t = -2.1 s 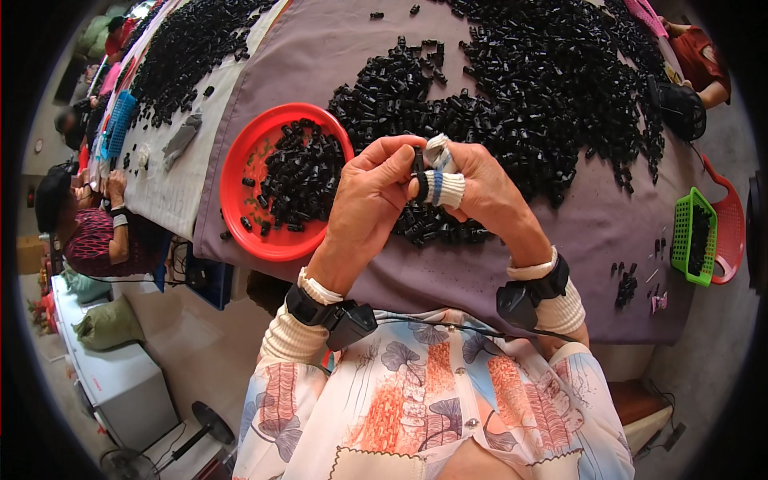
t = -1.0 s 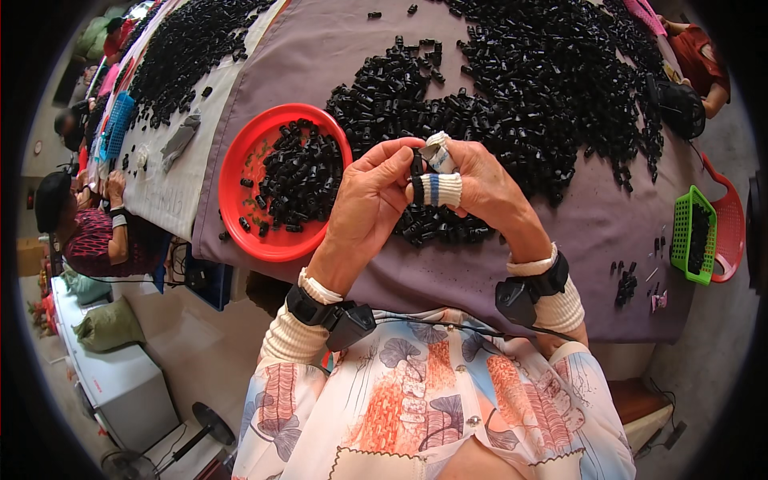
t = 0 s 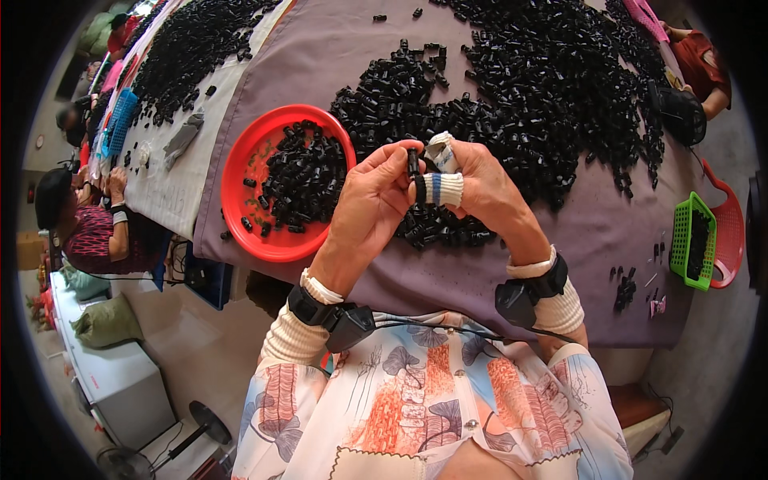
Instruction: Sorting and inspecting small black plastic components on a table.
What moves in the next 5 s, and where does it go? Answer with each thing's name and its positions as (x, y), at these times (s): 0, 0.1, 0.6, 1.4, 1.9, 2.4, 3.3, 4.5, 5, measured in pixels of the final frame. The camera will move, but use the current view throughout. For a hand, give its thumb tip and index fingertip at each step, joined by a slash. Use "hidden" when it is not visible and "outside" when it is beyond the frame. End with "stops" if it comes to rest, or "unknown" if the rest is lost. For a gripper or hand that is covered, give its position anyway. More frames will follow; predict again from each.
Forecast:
small metal trimming blade: (432, 151) (432, 149) (431, 147) (472, 133) (463, 144) (429, 127) (439, 119) (432, 144) (441, 135)
small black plastic component: (413, 162) (412, 161) (392, 162) hidden hidden hidden hidden hidden hidden
small black plastic component: hidden hidden hidden hidden (411, 164) (410, 149) (419, 142) (412, 153) (412, 152)
left hand: (394, 148)/(415, 144) (392, 147)/(413, 141) (375, 151)/(395, 139) (429, 195)/(427, 178) (402, 158)/(408, 157) (393, 147)/(411, 145) (394, 142)/(405, 132) (393, 148)/(411, 126) (399, 147)/(409, 126)
right hand: (414, 189)/(432, 184) (415, 186)/(430, 178) (413, 181)/(427, 171) (460, 153)/(460, 156) (446, 164)/(453, 166) (419, 153)/(423, 145) (436, 144)/(432, 135) (414, 184)/(425, 171) (420, 170)/(434, 158)

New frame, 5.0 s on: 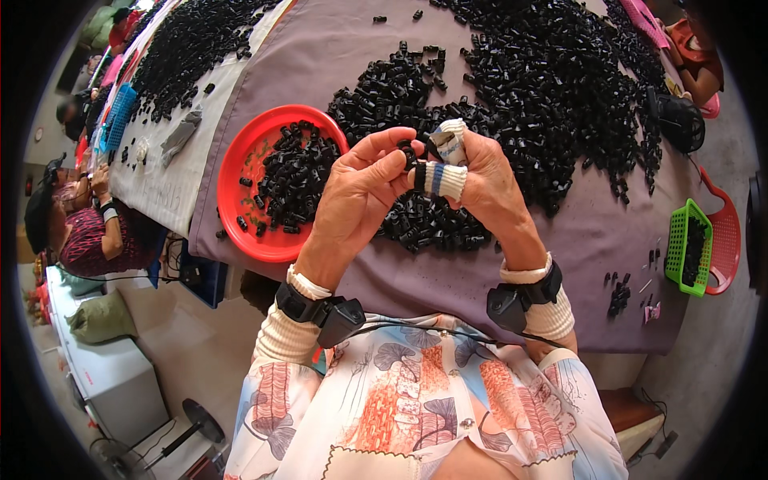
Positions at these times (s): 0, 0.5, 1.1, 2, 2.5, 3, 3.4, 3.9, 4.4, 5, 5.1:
small metal trimming blade: (438, 139) (426, 149) (419, 156) (418, 168) (422, 157) (419, 163) (453, 130) (470, 133) (450, 151) (415, 156) (413, 157)
small black plastic component: (408, 155) (404, 158) (411, 167) (412, 177) (410, 167) (412, 174) (312, 164) hidden hidden hidden hidden
left hand: (396, 150)/(406, 129) (385, 152)/(406, 133) (394, 153)/(412, 139) (400, 156)/(414, 148) (391, 155)/(410, 146) (396, 157)/(415, 148) (300, 159)/(304, 146) (437, 195)/(428, 181) (384, 158)/(399, 152) stops
right hand: (416, 174)/(431, 161) (409, 188)/(427, 174) (406, 193)/(430, 182) (406, 200)/(422, 192) (404, 197)/(426, 192) (403, 201)/(426, 192) (449, 144)/(441, 151) (468, 147)/(460, 152) (442, 173)/(443, 169) (396, 200)/(415, 182) (394, 200)/(415, 184)

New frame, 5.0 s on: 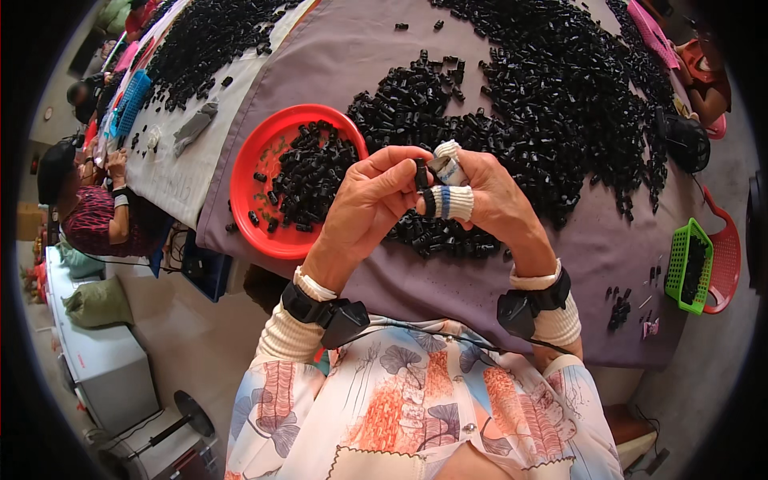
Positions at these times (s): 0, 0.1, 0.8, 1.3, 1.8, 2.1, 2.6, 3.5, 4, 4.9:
small metal trimming blade: (437, 163) (435, 164) (433, 170) (434, 172) (435, 176) stops
small black plastic component: (421, 174) (422, 175) (424, 180) (427, 182) stops
left hand: (403, 158)/(425, 152) (404, 158)/(424, 155) (410, 160)/(430, 156) (417, 163)/(430, 158) (421, 167)/(436, 161) stops
right hand: (417, 204)/(435, 188) (415, 204)/(434, 190) (418, 206)/(431, 198) (418, 208)/(434, 201) (416, 211)/(432, 205) (419, 211)/(431, 205) (413, 210)/(431, 207) (415, 210)/(442, 211) stops

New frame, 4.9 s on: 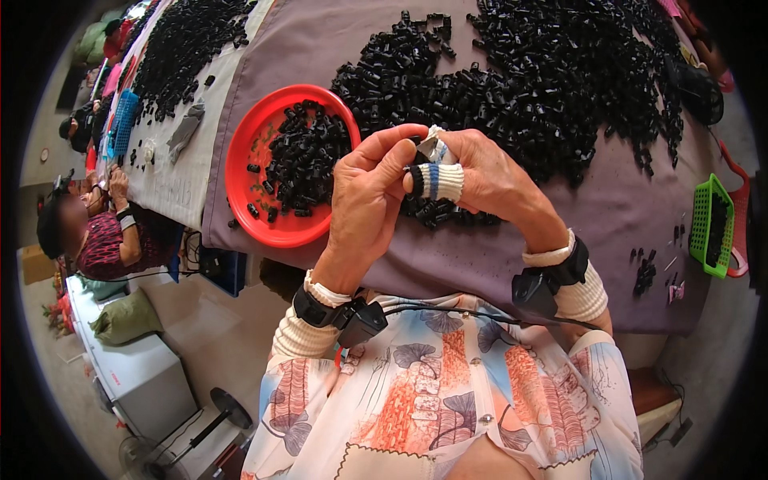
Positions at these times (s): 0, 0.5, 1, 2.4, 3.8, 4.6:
small metal trimming blade: (427, 146) (422, 150) (427, 144) (449, 131) (441, 135) (439, 142)
small black plastic component: (419, 154) (415, 160) (418, 154) (438, 143) (430, 146) (433, 151)
left hand: (404, 140)/(419, 126) (399, 147)/(413, 132) (405, 144)/(420, 127) (424, 138)/(439, 119) (414, 142)/(432, 121) (419, 145)/(431, 125)
right hand: (405, 183)/(438, 186) (404, 187)/(436, 182) (409, 181)/(436, 174) (428, 175)/(455, 170) (422, 176)/(449, 171) (422, 179)/(443, 177)

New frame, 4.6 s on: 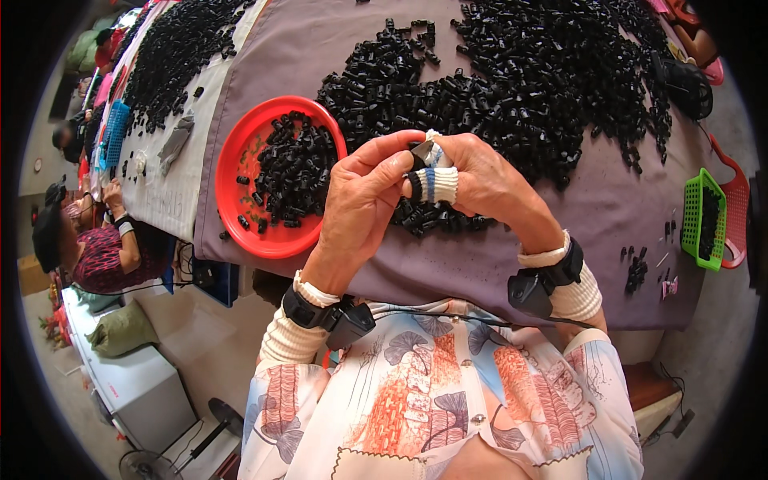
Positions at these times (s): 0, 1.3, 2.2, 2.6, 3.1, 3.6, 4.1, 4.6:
small metal trimming blade: (422, 150) (422, 149) (430, 134) (431, 137) (418, 148) (418, 153) (421, 142) (421, 144)
small black plastic component: (416, 158) (414, 157) (405, 150) (408, 151) (409, 157) (410, 159) (403, 150) (411, 155)

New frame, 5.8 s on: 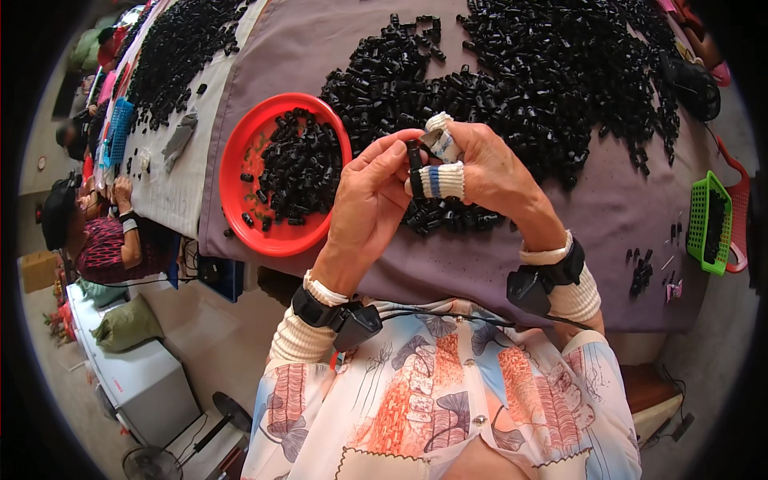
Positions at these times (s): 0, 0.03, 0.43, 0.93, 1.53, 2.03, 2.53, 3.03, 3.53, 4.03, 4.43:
small metal trimming blade: (431, 138) (430, 138) (423, 149) (422, 156) (433, 139) (439, 129) (442, 141) (432, 146) stops
small black plastic component: (414, 155) (414, 155) (414, 162) (416, 169) (411, 157) (422, 156) (413, 159) (421, 163) (427, 168) stops
left hand: (393, 143)/(416, 128) (393, 143)/(416, 128) (395, 147)/(415, 135) (404, 151)/(417, 138) (392, 146)/(410, 130) (396, 155)/(405, 137) (399, 157)/(412, 133) (405, 156)/(419, 135) (409, 157)/(426, 138) stops
right hand: (420, 180)/(436, 168) (420, 180)/(436, 168) (416, 187)/(440, 171) (422, 191)/(438, 179) (417, 178)/(438, 172) (434, 157)/(440, 146) (426, 183)/(446, 166) (427, 195)/(442, 170) (423, 199)/(451, 174) (421, 201)/(453, 173) (426, 197)/(451, 173)

